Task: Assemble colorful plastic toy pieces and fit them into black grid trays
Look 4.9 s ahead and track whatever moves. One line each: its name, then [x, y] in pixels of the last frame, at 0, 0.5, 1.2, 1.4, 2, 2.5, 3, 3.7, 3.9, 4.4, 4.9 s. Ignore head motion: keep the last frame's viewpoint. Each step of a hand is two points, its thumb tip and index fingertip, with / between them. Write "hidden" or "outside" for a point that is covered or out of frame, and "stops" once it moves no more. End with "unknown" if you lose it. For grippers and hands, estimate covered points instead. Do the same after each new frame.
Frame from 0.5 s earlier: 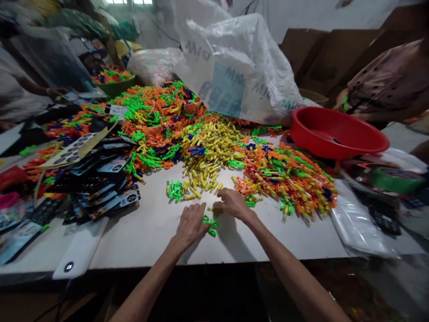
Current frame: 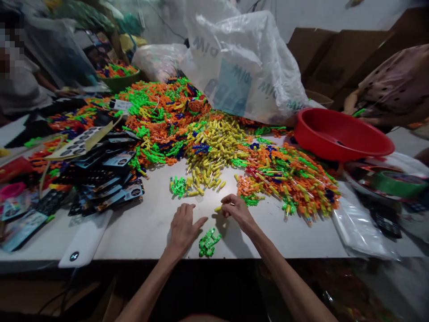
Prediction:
green plastic toy figure: [208, 242] [205, 223] [207, 225] [206, 223] [206, 217] hidden hidden hidden hidden hidden hidden
yellow pen-shaped piece: [219, 208] [218, 218] [216, 220] [214, 217] [215, 216] hidden hidden hidden hidden hidden hidden
green plastic toy figure: [178, 189] [178, 189] [178, 189] [178, 189] [178, 189] [175, 188] [172, 188] [180, 205] [178, 208] [193, 207] [193, 216]
yellow pen-shaped piece: hidden hidden hidden hidden hidden hidden hidden [209, 215] [217, 209] [209, 210] [202, 217]
left hand: [205, 220]/[198, 211] [211, 218]/[206, 216] [210, 216]/[207, 218] [208, 213]/[205, 215] [213, 211]/[209, 213] [180, 188]/[179, 184] [177, 191]/[176, 188] [190, 204]/[183, 206] [186, 205]/[180, 204] [198, 204]/[194, 204] [198, 209]/[194, 210]
right hand: [222, 205]/[223, 202] [223, 215]/[224, 214] [221, 217]/[220, 219] [221, 213]/[221, 215] [218, 213]/[220, 215] [231, 176]/[231, 176] [216, 191]/[218, 192] [210, 208]/[209, 210] [214, 213]/[214, 208] [214, 211]/[212, 211] [207, 215]/[206, 215]

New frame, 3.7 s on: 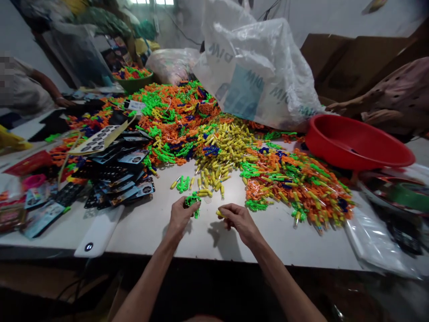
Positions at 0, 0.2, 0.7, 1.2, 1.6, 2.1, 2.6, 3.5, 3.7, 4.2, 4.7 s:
green plastic toy figure: [192, 202] [190, 205] [204, 205] [205, 213] [203, 212] [203, 204] [209, 199] [215, 199] [216, 204] [264, 177] hidden
yellow pen-shaped piece: [220, 214] [227, 209] [220, 210] [213, 215] [211, 213] [210, 207] [215, 203] [220, 203] [220, 206] hidden hidden
left hand: [202, 202]/[194, 204] [198, 203]/[191, 202] [209, 203]/[204, 203] [209, 207]/[205, 208] [207, 206]/[203, 208] [206, 201]/[202, 203] [209, 198]/[206, 202] [218, 199]/[214, 202] [219, 201]/[212, 205] [183, 186]/[182, 187] [192, 190]/[187, 189]
right hand: [221, 208]/[220, 209] [225, 212]/[224, 208] [225, 211]/[222, 211] [219, 214]/[217, 214] [216, 215]/[217, 213] [215, 209]/[214, 208] [220, 205]/[219, 205] [224, 204]/[225, 205] [223, 207]/[225, 209] [265, 179]/[268, 176] [227, 190]/[226, 191]

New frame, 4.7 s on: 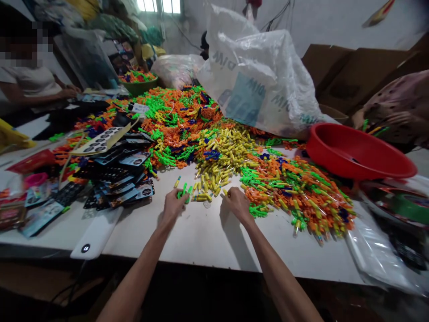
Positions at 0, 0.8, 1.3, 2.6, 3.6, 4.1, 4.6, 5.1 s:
green plastic toy figure: [184, 191] [204, 225] [203, 227] hidden hidden hidden hidden hidden
yellow pen-shaped piece: [225, 192] [213, 218] [210, 225] hidden hidden hidden hidden hidden
dark blue plastic toy figure: hidden hidden hidden [185, 177] [202, 224] [197, 209] [198, 218] [198, 223]
yellow pen-shaped piece: hidden hidden hidden hidden [214, 218] [218, 226] [214, 217] [210, 225]
left hand: [192, 194]/[188, 193] [209, 225]/[205, 225] [210, 229]/[207, 231] [183, 182]/[183, 179] [210, 225]/[208, 214] [199, 211]/[192, 204] [199, 215]/[192, 212] [200, 215]/[196, 212]
right hand: [228, 195]/[227, 197] [217, 217]/[214, 219] [213, 224]/[211, 225] [216, 203]/[215, 205] [216, 214]/[219, 214] [222, 222]/[217, 217] [220, 224]/[218, 222] [214, 226]/[213, 228]

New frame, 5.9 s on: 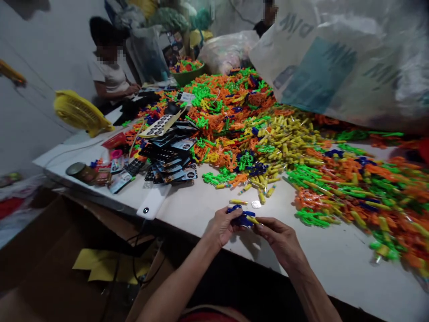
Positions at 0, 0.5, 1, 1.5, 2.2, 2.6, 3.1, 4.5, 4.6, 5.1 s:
dark blue plastic toy figure: [241, 216] [237, 212] [320, 172] [331, 166] stops
yellow pen-shaped piece: [252, 220] [250, 214] [337, 182] hidden hidden hidden hidden hidden hidden hidden
green plastic toy figure: [212, 179] [212, 179] [212, 179] [225, 191] [254, 220] [253, 225] [350, 185] hidden hidden hidden
yellow pen-shaped piece: [237, 202] [237, 202] [237, 202] [236, 191] [263, 220] [262, 225] hidden hidden hidden hidden
green plastic toy figure: [227, 175] [227, 175] [227, 175] [227, 175] [227, 175] [227, 175] [227, 175] [255, 209] [256, 213] [258, 212]
left hand: [241, 209]/[239, 209] [244, 205]/[239, 203] [226, 186]/[227, 183] [208, 174]/[210, 175] [258, 225]/[253, 227] [258, 230]/[251, 232] [229, 178]/[228, 173] [256, 211]/[252, 212] [256, 213]/[252, 215] [261, 213]/[257, 214]
right hand: [256, 225]/[255, 218] [256, 220]/[255, 215] [323, 184]/[327, 176] [242, 196]/[239, 196] [270, 218]/[263, 221] [267, 225]/[261, 225] [335, 188]/[341, 183] [270, 201]/[274, 200] [270, 206]/[273, 206] [278, 210]/[281, 210]

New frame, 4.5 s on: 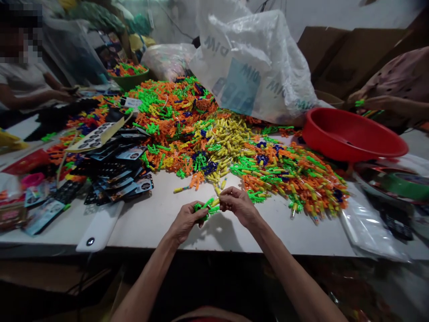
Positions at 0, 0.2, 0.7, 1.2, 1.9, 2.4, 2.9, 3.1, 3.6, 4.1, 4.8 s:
orange plastic toy figure: [196, 181] [196, 181] [196, 181] [199, 190] [204, 204] [204, 205] [218, 195] [220, 189] [231, 189] [273, 206] [273, 206]
yellow pen-shaped piece: hidden hidden hidden hidden [213, 201] [213, 204] [229, 195] [229, 190] [236, 187] hidden hidden
dark blue plastic toy figure: hidden hidden hidden hidden hidden [209, 167] [209, 167] [209, 167] [209, 167] [208, 180] [205, 202]
right hand: [220, 197]/[224, 196] [220, 202]/[224, 201] [228, 203]/[231, 203] [213, 178]/[208, 178] [218, 199]/[219, 199] [220, 202]/[221, 202] [232, 192]/[233, 194] [235, 188]/[236, 190] [244, 183]/[244, 185] [220, 182]/[224, 178] [216, 207]/[219, 209]

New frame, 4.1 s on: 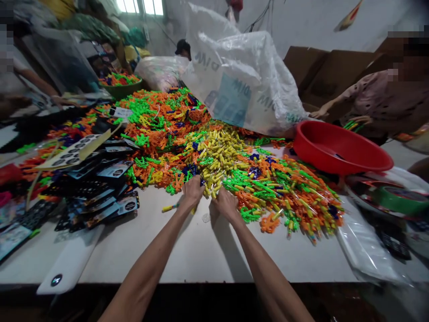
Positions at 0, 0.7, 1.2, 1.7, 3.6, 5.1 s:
dark blue plastic toy figure: [199, 200] [196, 227] [196, 226] [196, 226] [225, 204] [225, 204]
yellow pen-shaped piece: hidden hidden [228, 227] [230, 228] [218, 215] hidden
right hand: [213, 200]/[217, 195] [208, 234]/[212, 235] [217, 229]/[219, 227] [217, 231]/[219, 229] [219, 216]/[218, 216] [240, 195]/[241, 191]

